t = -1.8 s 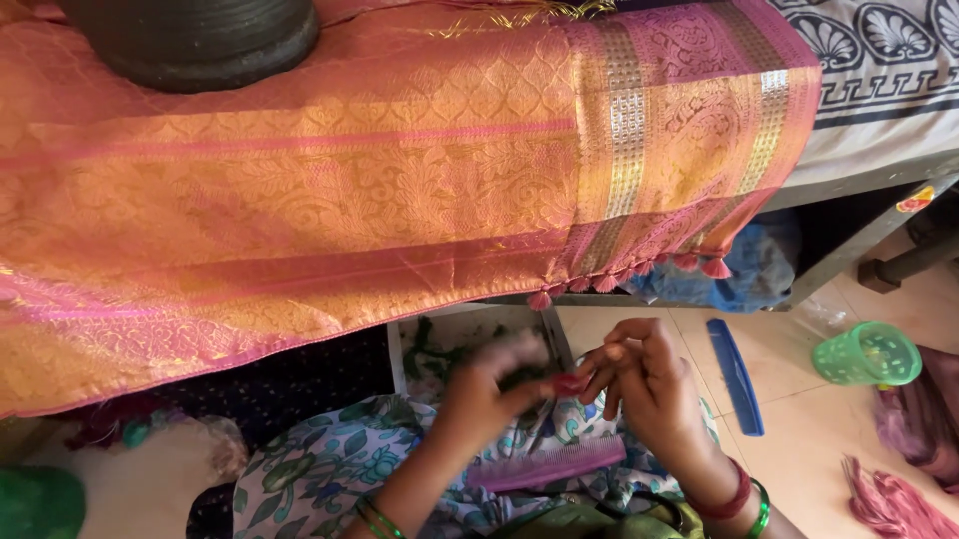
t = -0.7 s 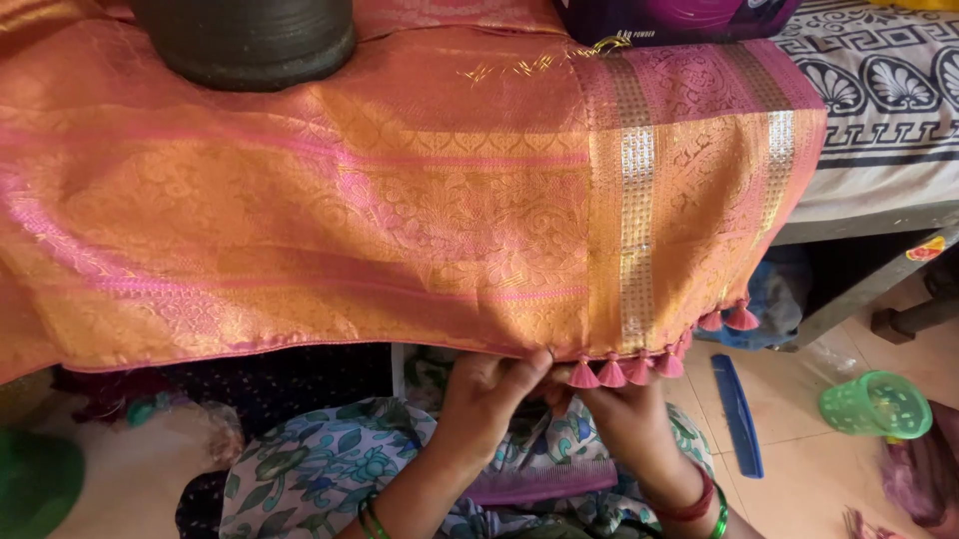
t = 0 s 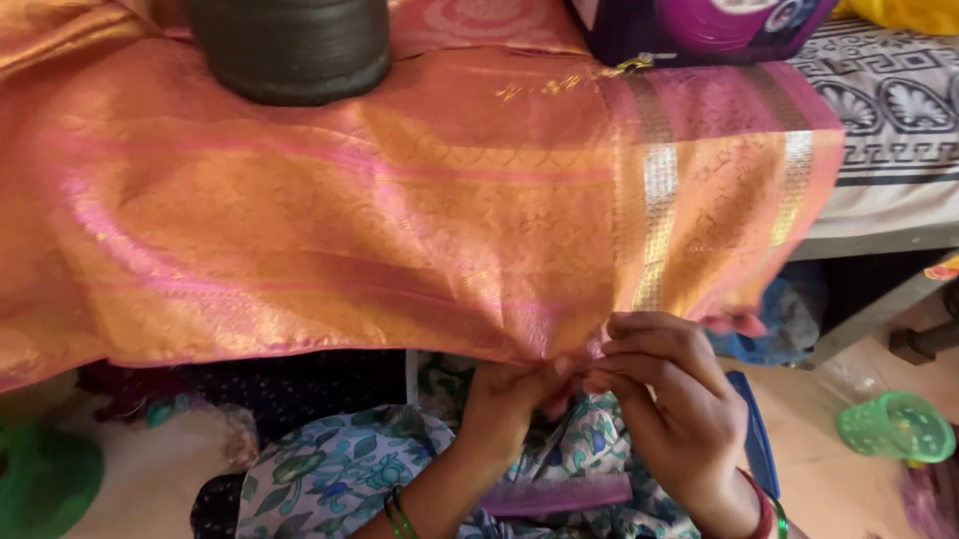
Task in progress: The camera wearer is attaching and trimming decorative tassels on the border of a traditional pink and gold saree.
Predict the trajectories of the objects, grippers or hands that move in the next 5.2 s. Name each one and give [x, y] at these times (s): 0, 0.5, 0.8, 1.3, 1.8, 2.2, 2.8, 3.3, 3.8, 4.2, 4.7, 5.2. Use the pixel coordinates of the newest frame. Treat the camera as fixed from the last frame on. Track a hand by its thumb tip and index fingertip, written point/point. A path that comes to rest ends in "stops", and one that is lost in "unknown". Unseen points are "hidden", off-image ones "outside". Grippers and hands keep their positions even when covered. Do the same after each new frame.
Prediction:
pink and gold saree: [435, 210] [445, 217] [442, 212] [448, 211] [430, 212] [454, 204] [455, 200] [465, 191] [447, 197] [441, 195] [438, 197] [430, 200]
pink comb: [557, 496] [557, 496] [557, 496] [557, 496] [557, 496] [557, 496] [570, 461] [682, 372] [677, 409] [678, 367] [539, 514] [544, 502]
pink thread tassel: [557, 401] [575, 393] [570, 370] [564, 384] [564, 373] [565, 365] [565, 352] [559, 355] [553, 357] [553, 354] [552, 350] hidden
thin metal hook needle: hidden [636, 328] [652, 328] hidden hidden hidden hidden hidden hidden [552, 398] hidden hidden
left hand: [562, 363]/[573, 368] [564, 356]/[589, 355] [557, 359]/[572, 368] [559, 374]/[572, 384] [537, 361]/[544, 358] [563, 329]/[572, 316] [563, 332]/[574, 333] [571, 328]/[573, 316] [563, 333]/[562, 330] [557, 332]/[559, 323] [551, 359]/[558, 357] [544, 354]/[542, 335]
right hand: [589, 368]/[600, 356] [634, 329]/[637, 328] [651, 325]/[662, 315] [545, 496]/[562, 471] [557, 345]/[543, 333] [568, 385]/[562, 370] [586, 467]/[557, 450] [638, 382]/[615, 365] [642, 393]/[609, 377] [635, 381]/[604, 357] [571, 477]/[560, 452] [556, 350]/[552, 340]

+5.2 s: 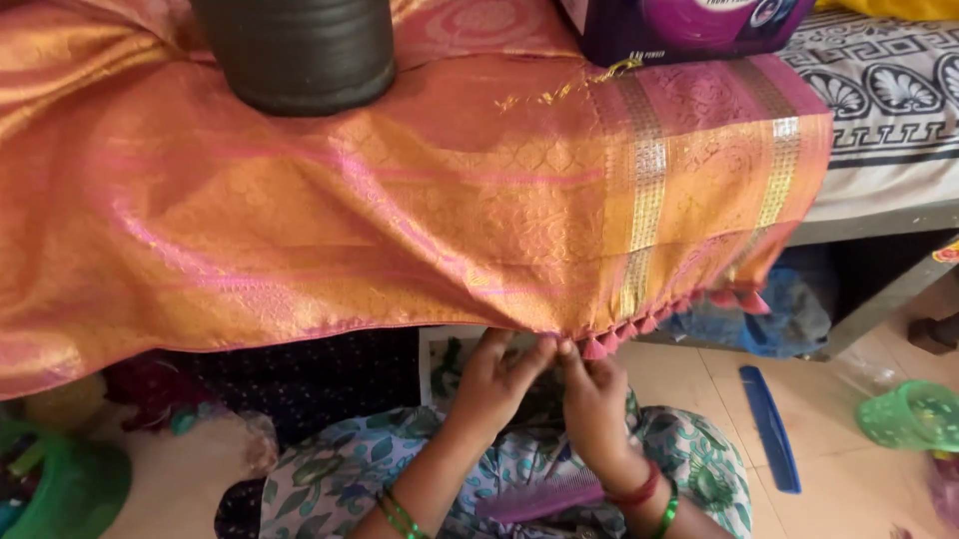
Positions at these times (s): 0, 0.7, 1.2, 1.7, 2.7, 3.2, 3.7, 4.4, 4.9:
pink and gold saree: [435, 207] [449, 206] [434, 217] [438, 214] [451, 207] [454, 205] [459, 204] stops
gold thread strand: hidden hidden [507, 109] [513, 102] [563, 296] [583, 372] [581, 387] [567, 398] [557, 405]
left hand: [551, 347]/[549, 330] [573, 351]/[571, 335] [571, 345]/[580, 340] [583, 349]/[591, 342] [555, 338]/[563, 341] [570, 348]/[577, 361] [577, 348]/[582, 362] [575, 343]/[584, 355] [568, 346]/[566, 363]
right hand: [563, 344]/[559, 335] [586, 351]/[569, 349] [657, 228]/[663, 229] [504, 88]/[510, 82] [950, 368]/[930, 371] [598, 405]/[583, 380] [579, 409]/[604, 382] [578, 411]/[584, 375] [614, 425]/[607, 412]

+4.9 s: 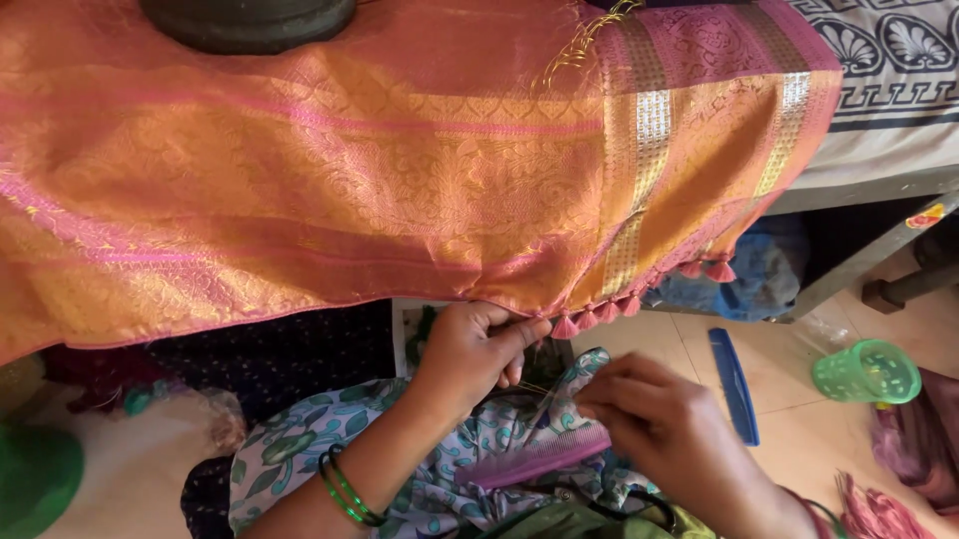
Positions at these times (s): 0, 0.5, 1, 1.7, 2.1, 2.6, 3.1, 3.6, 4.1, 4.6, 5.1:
pink and gold saree: [435, 165] [422, 178] [411, 178] [428, 169] [423, 172] [413, 168] [417, 165] [422, 175] [413, 168] stops
gold thread strand: [532, 389] [557, 348] [476, 352] hidden hidden hidden hidden hidden [554, 337] hidden hidden
left hand: [546, 327]/[543, 344] [550, 351]/[556, 342] [520, 332]/[531, 325] [542, 327]/[547, 332] [540, 335]/[544, 335] [532, 335]/[532, 336] [531, 328]/[533, 323] [531, 336]/[527, 337] [534, 319]/[530, 316] [544, 335]/[529, 333] [541, 326]/[529, 327]
right hand: [592, 411]/[584, 398] [591, 328]/[575, 313] [516, 322]/[483, 307] [554, 314]/[547, 292] [559, 343]/[563, 324] [562, 337]/[533, 326] [539, 317]/[532, 301] [572, 353]/[546, 340] [550, 310]/[542, 293] [554, 311]/[547, 317] [547, 316]/[546, 318]

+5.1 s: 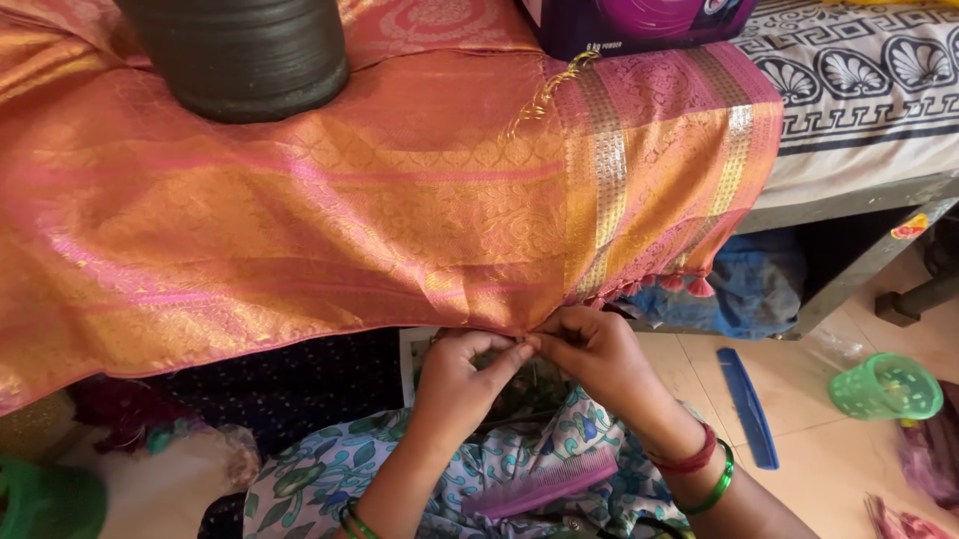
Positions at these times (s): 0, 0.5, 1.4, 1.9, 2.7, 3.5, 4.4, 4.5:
left hand: [528, 350]/[518, 352] [510, 342]/[519, 338] [536, 356]/[528, 350] [532, 357]/[526, 348] [530, 356]/[527, 356] [536, 370]/[534, 355] [506, 319]/[496, 324] [508, 327]/[503, 331]
right hand: [534, 341]/[535, 342] [538, 339]/[541, 340] [545, 342]/[551, 335] [553, 348]/[549, 331] [554, 354]/[552, 339] [561, 343]/[557, 334] [576, 347]/[542, 332] [577, 343]/[545, 325]

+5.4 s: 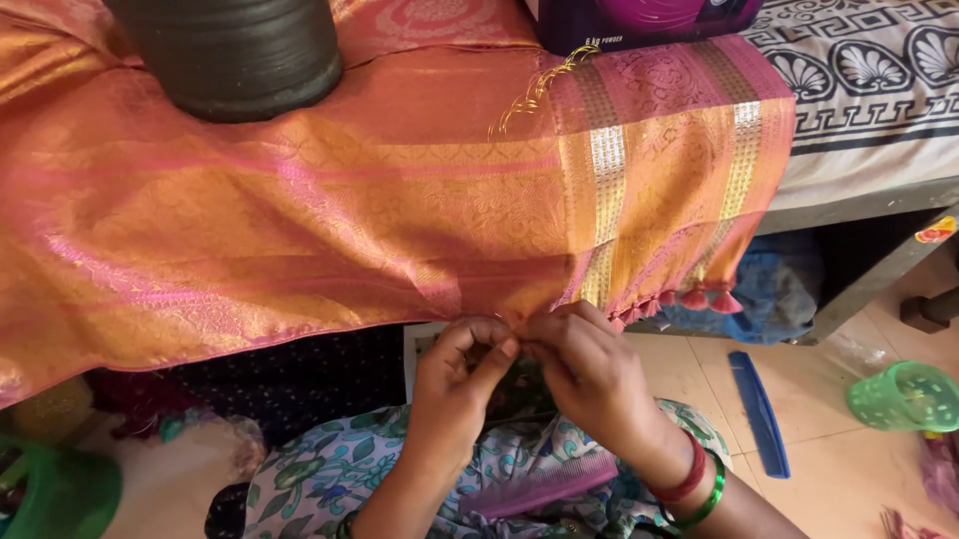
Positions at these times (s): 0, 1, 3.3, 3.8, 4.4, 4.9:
pink and gold saree: [402, 202] [399, 207] [385, 198] [371, 190] stops
black-handled scissors: hidden hidden [690, 487] [624, 409] [669, 385] [665, 358]
pink thread tassel: hidden [529, 352] [521, 329] [519, 327] stops
thin metal hook needle: hidden hidden hidden hidden [501, 379] [503, 357]
left hand: [512, 345]/[511, 344] [507, 337]/[500, 342] [499, 343]/[496, 346] [491, 354]/[484, 359] [506, 367]/[509, 363] [500, 368]/[501, 372]
right hand: [538, 347]/[531, 327] [569, 343]/[568, 340] outside [658, 503]/[670, 504] [707, 478]/[745, 431] [730, 450]/[747, 401]

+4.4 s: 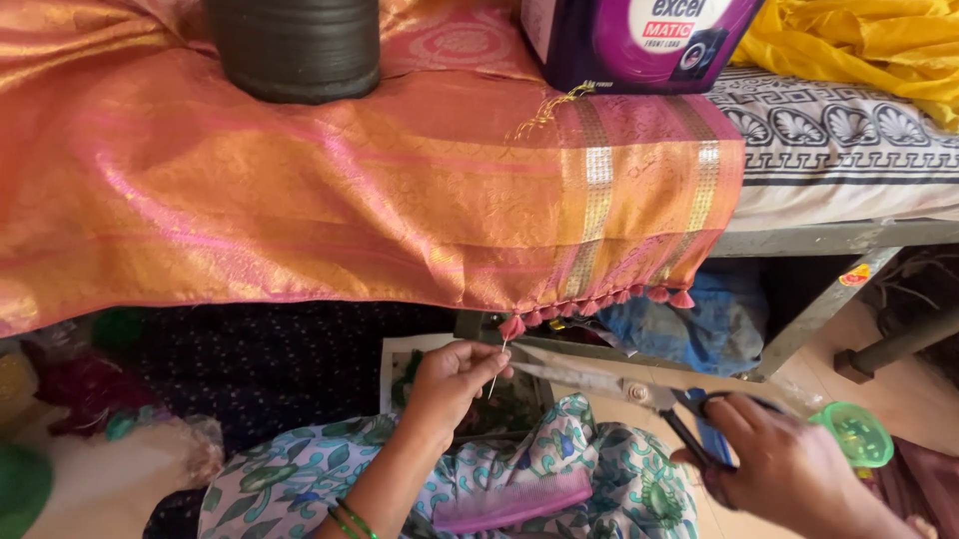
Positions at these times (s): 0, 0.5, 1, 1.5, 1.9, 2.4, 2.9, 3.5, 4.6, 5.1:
pink and gold saree: [393, 195] [390, 195] [399, 198] [412, 198] [412, 198] [412, 198] [455, 220] [457, 226] [427, 215] [420, 215]
black-handled scissors: [641, 394] [637, 369] [639, 378] [620, 455] [572, 514] stops
green plastic cup: [854, 434] [854, 434] [854, 434] [854, 434] [854, 434] [854, 434] [854, 434] [855, 389] [738, 501] hidden
thin metal hook needle: [496, 373] [500, 349] [502, 360] hidden hidden hidden [765, 441] hidden hidden hidden
left hand: [502, 360]/[504, 358] [499, 357]/[499, 362] [498, 368]/[497, 372] [453, 378]/[453, 378] [477, 397]/[475, 381] [531, 422]/[526, 417] [490, 336]/[492, 321] [490, 321]/[491, 300] [519, 318]/[530, 324] [537, 316]/[547, 316]
right hand: [679, 462]/[710, 420] [698, 435]/[712, 390] [724, 438]/[715, 397] [672, 491]/[661, 462] [623, 538]/[594, 516] [543, 444]/[538, 432] [767, 445]/[756, 447] [791, 423]/[805, 415] [651, 530]/[647, 512] unknown

